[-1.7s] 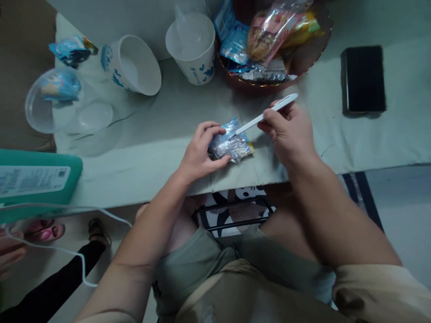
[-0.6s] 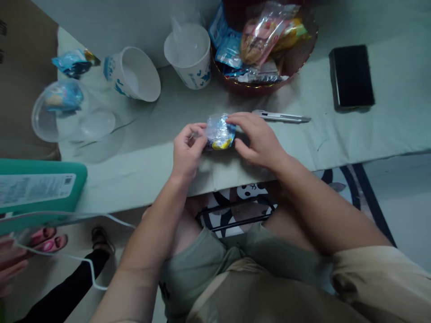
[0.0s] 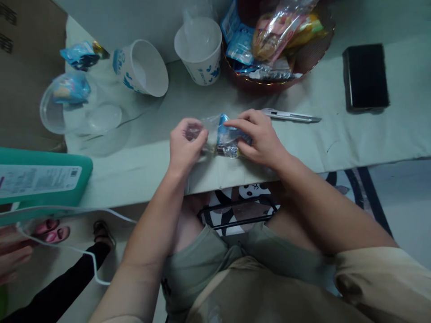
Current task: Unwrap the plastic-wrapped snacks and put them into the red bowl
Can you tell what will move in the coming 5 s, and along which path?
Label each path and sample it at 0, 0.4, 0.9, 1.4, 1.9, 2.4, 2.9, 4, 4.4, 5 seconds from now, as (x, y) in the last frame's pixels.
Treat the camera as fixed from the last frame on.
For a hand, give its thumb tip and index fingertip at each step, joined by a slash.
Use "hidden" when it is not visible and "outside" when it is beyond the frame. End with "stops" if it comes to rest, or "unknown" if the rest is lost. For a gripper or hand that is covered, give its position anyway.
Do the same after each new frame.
blue snack packet with barcode: (229, 135) (227, 125) (219, 124) (217, 130) (219, 131) (220, 119) (223, 114) (265, 97) (316, 19) (230, 26)
yellow and dark snack stick: (229, 152) (229, 146) (226, 142) (225, 147) (224, 151) (220, 148) (223, 143) (275, 118) (287, 51) (271, 57)
clear plastic wrap sheet: (215, 135) (225, 129) (222, 128) (222, 142) (222, 158) (214, 149) (202, 144) (216, 139) (219, 134) (213, 140)
left hand: (207, 127)/(196, 126) (187, 126)/(180, 130) (203, 138)/(197, 128) (206, 175)/(204, 177) (210, 145)/(207, 125) (193, 119)/(191, 129) (177, 111)/(184, 121) (179, 120)/(178, 127) (179, 115)/(179, 123) (181, 112)/(180, 123)
right hand: (240, 140)/(224, 129) (272, 123)/(264, 121) (249, 133)/(241, 117) (248, 157)/(247, 160) (236, 152)/(226, 145) (233, 147)/(211, 129) (227, 146)/(213, 131) (257, 133)/(259, 122) (291, 72)/(299, 50) (253, 71)/(232, 59)

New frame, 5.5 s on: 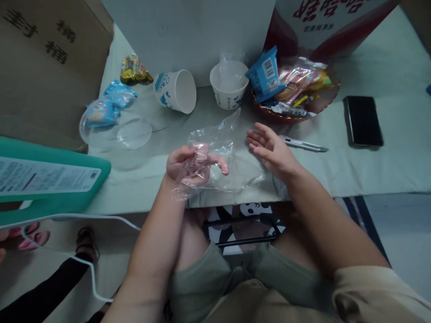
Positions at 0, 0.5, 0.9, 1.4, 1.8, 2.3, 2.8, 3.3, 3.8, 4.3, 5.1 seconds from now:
clear plastic wrap sheet: (214, 160) (236, 165) (239, 151) (223, 153) (233, 151) (238, 158) (244, 157) (249, 159) (249, 155) (244, 167) (229, 169)
left hand: (199, 142)/(197, 159) (194, 130)/(192, 144) (208, 153)/(203, 136) (181, 135)/(170, 128) (185, 144)/(172, 128) (189, 150)/(180, 127) (197, 142)/(196, 135) (202, 152)/(207, 141) (200, 145)/(199, 147) (179, 135)/(184, 144) (201, 150)/(199, 134)
right hand: (249, 150)/(249, 125) (266, 135)/(269, 136) (289, 125)/(288, 124) (258, 159)/(275, 122) (279, 139)/(279, 136) (286, 145)/(281, 144) (290, 153)/(293, 139) (310, 147)/(317, 137) (294, 150)/(307, 128) (302, 150)/(310, 151) (274, 169)/(281, 136)

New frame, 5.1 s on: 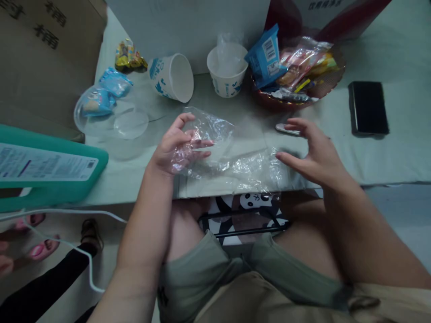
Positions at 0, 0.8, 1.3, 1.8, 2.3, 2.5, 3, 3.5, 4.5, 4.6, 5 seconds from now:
clear plastic wrap sheet: (226, 157) (245, 147) (250, 146) (243, 147) (244, 168) (237, 163) (240, 155) (245, 143) (201, 80) (198, 62) (225, 68)
left hand: (196, 137)/(195, 121) (240, 150)/(225, 124) (233, 156)/(231, 135) (232, 154)/(227, 154) (236, 150)/(226, 155) (221, 134)/(221, 132) (226, 148)/(225, 140) (215, 138)/(208, 128) (199, 88)/(195, 87) (201, 77)/(199, 74) (219, 76)/(226, 77)
right hand: (272, 157)/(280, 123) (253, 148)/(257, 137) (270, 148)/(269, 134) (265, 146)/(263, 147) (266, 156)/(270, 133) (257, 158)/(263, 155) (263, 146)/(262, 141) (258, 150)/(265, 136) (263, 109)/(257, 119) (261, 108)/(256, 118) (257, 94)/(253, 106)

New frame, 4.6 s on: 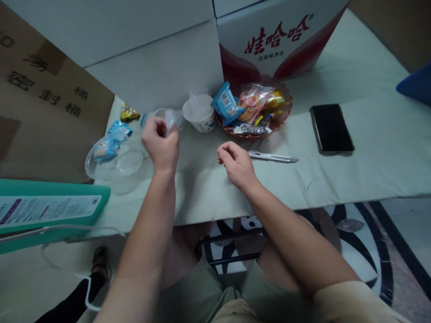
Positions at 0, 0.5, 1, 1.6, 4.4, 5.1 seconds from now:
clear plastic wrap sheet: (171, 119) (202, 111) (201, 113) stops
bunch of blue biscuit packets: (120, 131) (120, 131) (120, 131) (120, 131) hidden (225, 163)
wrapped blue rice cracker packet: (106, 149) (106, 149) (106, 149) (106, 149) hidden (182, 161)
left hand: (175, 129)/(169, 130) (197, 119)/(202, 118) (199, 107)/(198, 100) (102, 175)/(92, 172) (121, 166)/(118, 168) (225, 180)/(222, 167)
right hand: (218, 150)/(218, 157) (212, 141)/(212, 149) (210, 142)/(210, 150) (197, 165)/(201, 172) unknown

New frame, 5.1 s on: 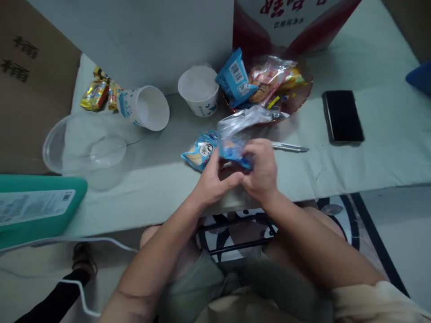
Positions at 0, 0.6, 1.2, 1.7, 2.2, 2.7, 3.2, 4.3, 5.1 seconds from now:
white utility knife: (287, 147) (287, 147) (287, 147) (277, 149) (272, 139) (245, 149) (295, 134) (285, 143) (285, 143)
bunch of blue biscuit packets: (236, 151) (210, 153) (212, 151) (219, 163) (225, 164) (230, 165) (231, 163) (221, 169) (225, 169)
clear plastic wrap sheet: (239, 135) (214, 138) (213, 150) (219, 162) (225, 163) (230, 165) (231, 163) (226, 158) (226, 156)
left hand: (240, 171)/(233, 155) (216, 165)/(214, 145) (212, 151)/(200, 131) (213, 167)/(212, 148) unknown
right hand: (236, 163)/(238, 154) (231, 160)/(238, 129) (215, 178)/(205, 163) (274, 155)/(272, 147) (264, 138)/(270, 132) (237, 147)/(249, 143) (288, 134)/(293, 130) (238, 184)/(237, 186) (243, 180)/(243, 177)

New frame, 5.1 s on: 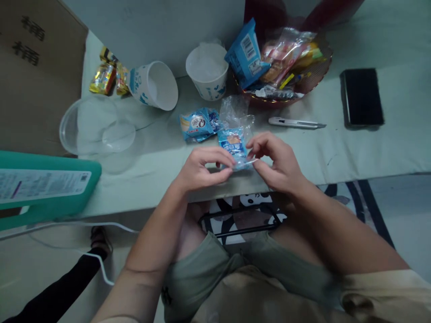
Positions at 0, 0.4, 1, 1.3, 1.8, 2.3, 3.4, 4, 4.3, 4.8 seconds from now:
bunch of blue biscuit packets: (234, 148) (232, 151) (233, 152) (243, 150) (255, 131) (263, 129) (312, 55) (310, 73) stops
clear plastic wrap sheet: (236, 135) (233, 152) (230, 149) (212, 136) (197, 127) (194, 134) (208, 137) (208, 138) (210, 149) (222, 163)
left hand: (234, 173)/(232, 175) (230, 156)/(218, 165) (219, 143)/(215, 145) (207, 142)/(202, 153) (161, 126)/(164, 142) (149, 129)/(152, 138) (186, 127)/(182, 136) (185, 128)/(183, 137) (178, 146)/(179, 144) (192, 180)/(194, 164)
right hand: (252, 159)/(252, 157) (242, 151)/(247, 146) (237, 150)/(243, 137) (230, 157)/(234, 137) (251, 134)/(252, 131) (266, 126)/(267, 126) (363, 38)/(317, 90) (302, 100)/(296, 74) (235, 175)/(220, 163) (241, 213)/(228, 185)

